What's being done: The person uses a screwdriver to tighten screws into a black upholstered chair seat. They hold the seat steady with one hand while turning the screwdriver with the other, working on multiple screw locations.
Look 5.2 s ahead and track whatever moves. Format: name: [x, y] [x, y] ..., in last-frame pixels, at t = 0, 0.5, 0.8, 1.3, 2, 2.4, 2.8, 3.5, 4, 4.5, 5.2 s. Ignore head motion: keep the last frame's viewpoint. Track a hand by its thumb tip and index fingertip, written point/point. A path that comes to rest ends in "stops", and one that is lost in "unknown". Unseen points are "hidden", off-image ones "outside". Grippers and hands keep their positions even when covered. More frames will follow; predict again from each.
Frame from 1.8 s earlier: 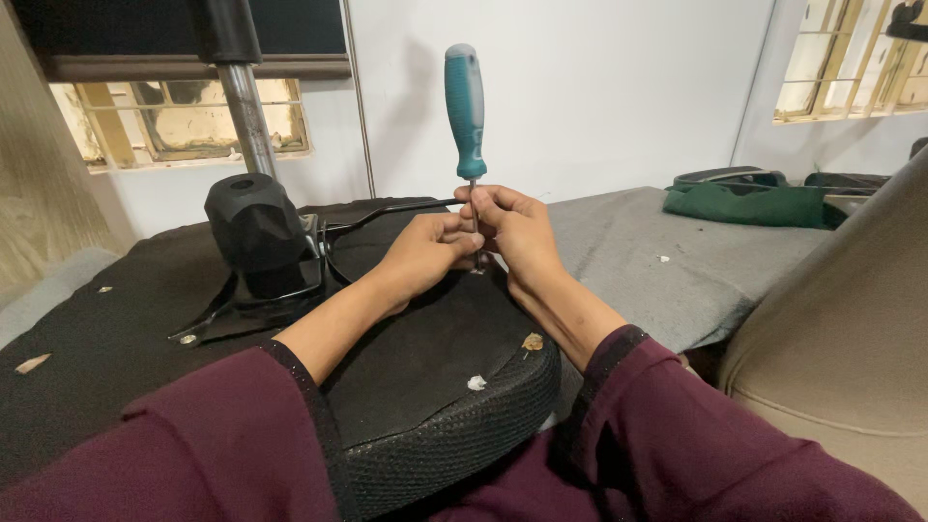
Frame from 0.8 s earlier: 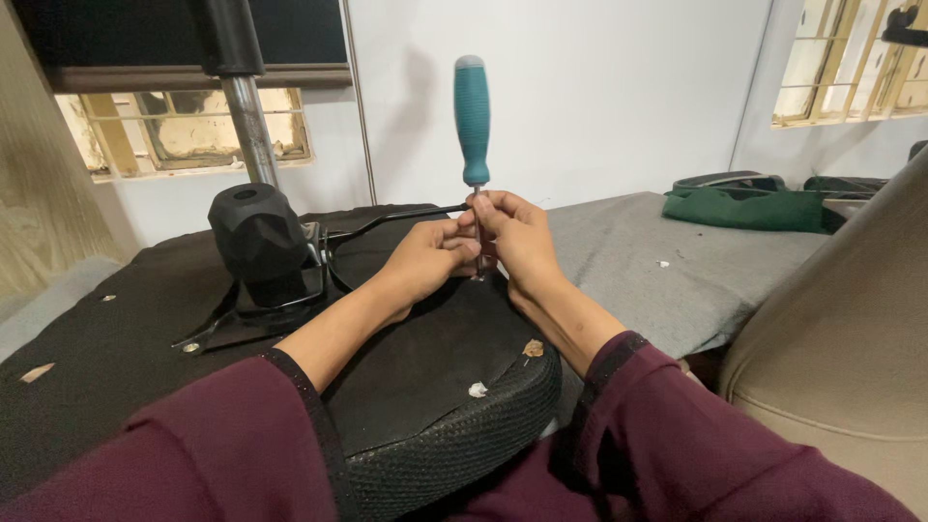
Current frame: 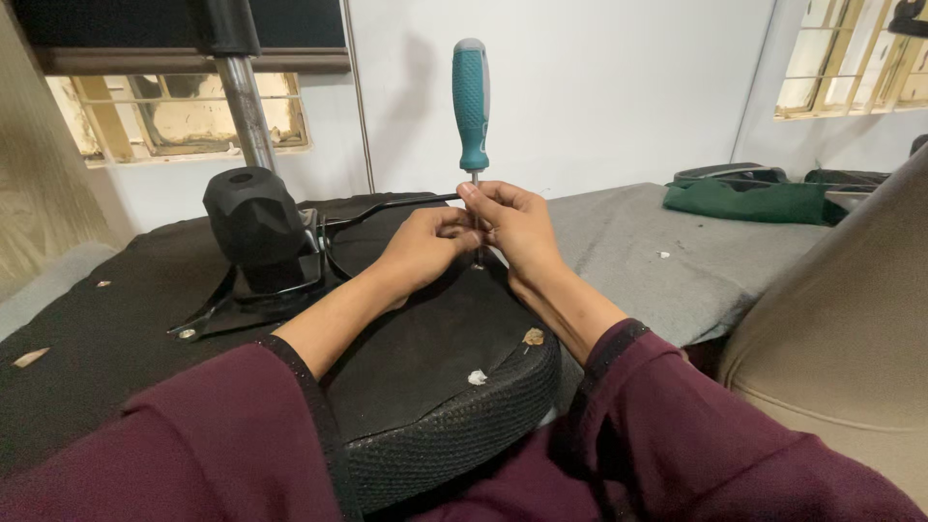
teal and gray screwdriver: [473, 145] [482, 145] [476, 145] [476, 146] [473, 147] [478, 145] [492, 147] [482, 142] [483, 143] [486, 146] [473, 143]

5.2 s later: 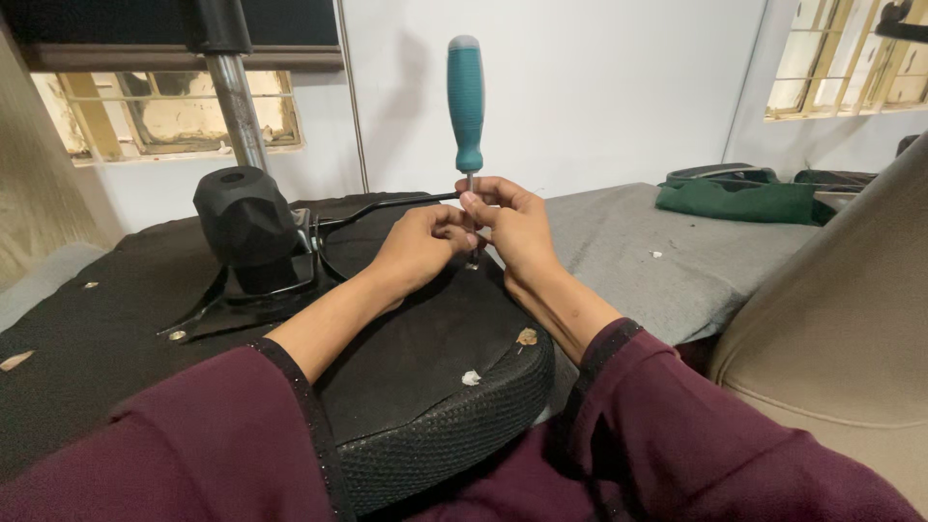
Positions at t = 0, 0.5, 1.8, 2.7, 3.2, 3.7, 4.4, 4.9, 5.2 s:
left hand: [470, 241]/[474, 235] [470, 241]/[474, 232] [468, 234]/[479, 232] [476, 235]/[491, 237] [471, 263]/[483, 244] stops
right hand: [465, 195]/[459, 188] [470, 194]/[473, 189] [482, 182]/[462, 183] [461, 188]/[470, 190] [468, 192]/[463, 190] [471, 189]/[470, 196] [468, 194]/[474, 189] [459, 196]/[465, 197] [479, 190]/[463, 196]

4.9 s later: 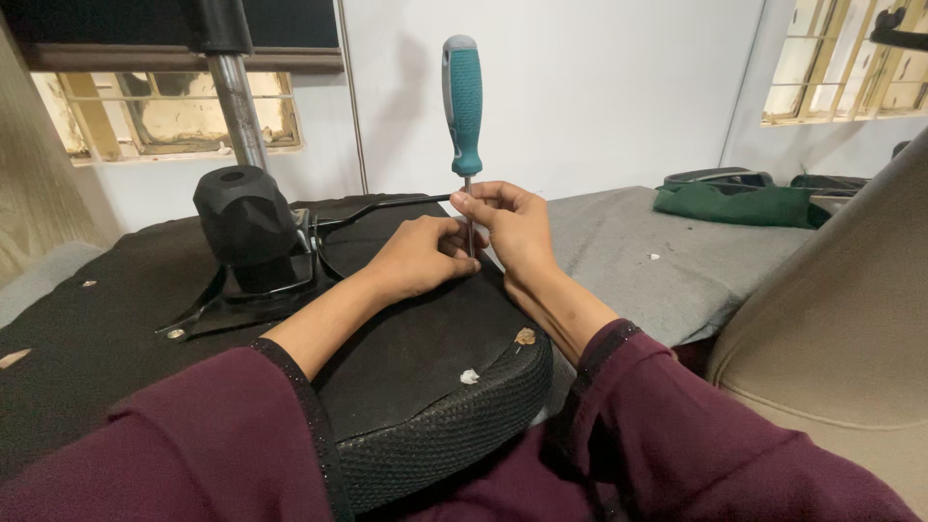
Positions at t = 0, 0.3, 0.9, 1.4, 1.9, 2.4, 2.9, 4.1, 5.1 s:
teal and gray screwdriver: [465, 148] [469, 146] [486, 147] [479, 149] [485, 147] [472, 148] [464, 147] stops
left hand: [474, 267]/[476, 251] [472, 268]/[477, 250] [473, 268]/[476, 252] [472, 269]/[477, 253] [469, 267]/[477, 252] [471, 270]/[477, 245] [470, 269]/[472, 251] [471, 269]/[476, 250] [480, 260]/[451, 261]
right hand: [456, 197]/[462, 197] [475, 190]/[460, 196] [481, 192]/[467, 184] [476, 187]/[464, 186] [464, 193]/[469, 190] [471, 187]/[457, 189] stops

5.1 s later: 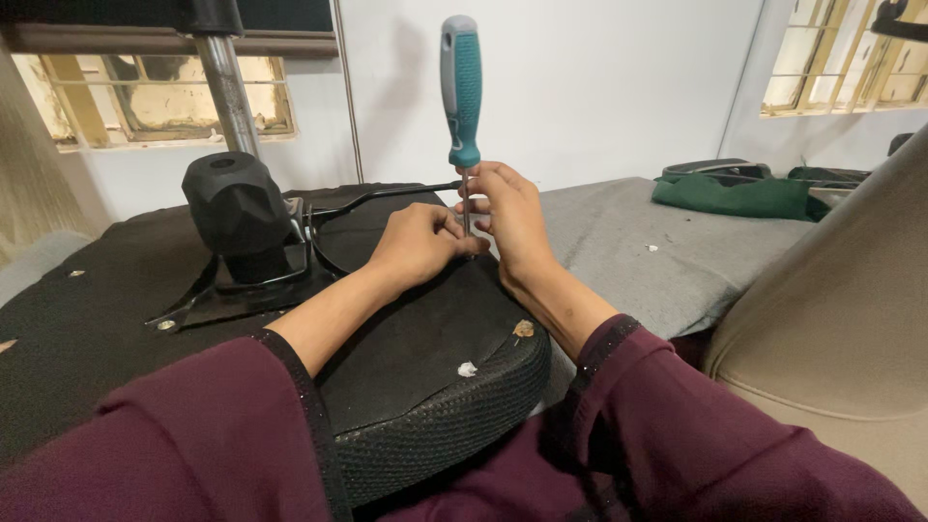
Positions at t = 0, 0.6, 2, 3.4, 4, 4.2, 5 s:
teal and gray screwdriver: [463, 135] [443, 139] [479, 133] [452, 136] [470, 136] stops
right hand: [478, 176]/[460, 172] [457, 187]/[446, 188] [461, 187]/[464, 185] [458, 185]/[456, 189] [457, 193]/[466, 193] [472, 180]/[461, 183] [460, 190]/[462, 190]

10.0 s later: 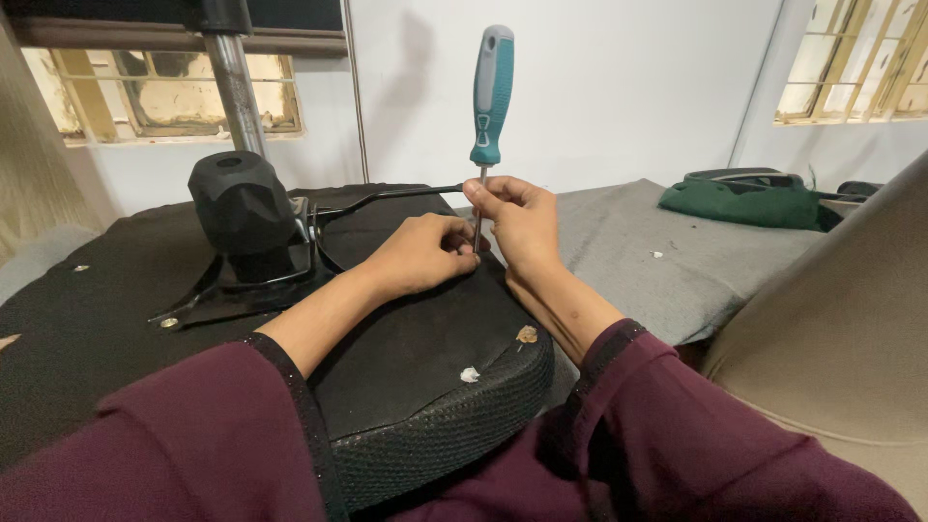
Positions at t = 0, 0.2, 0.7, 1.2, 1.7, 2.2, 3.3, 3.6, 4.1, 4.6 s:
teal and gray screwdriver: [487, 138] [478, 139] [479, 137] [485, 137] [476, 138] [470, 137] [477, 139] [477, 138] [507, 141] [530, 163]
right hand: [470, 185]/[472, 192] [479, 184]/[470, 190] [468, 189]/[468, 188] [473, 191]/[481, 187] [471, 182]/[483, 185] [471, 177]/[465, 187] [465, 183]/[467, 191] [469, 187]/[467, 192] [468, 189]/[473, 192] [483, 167]/[474, 198]

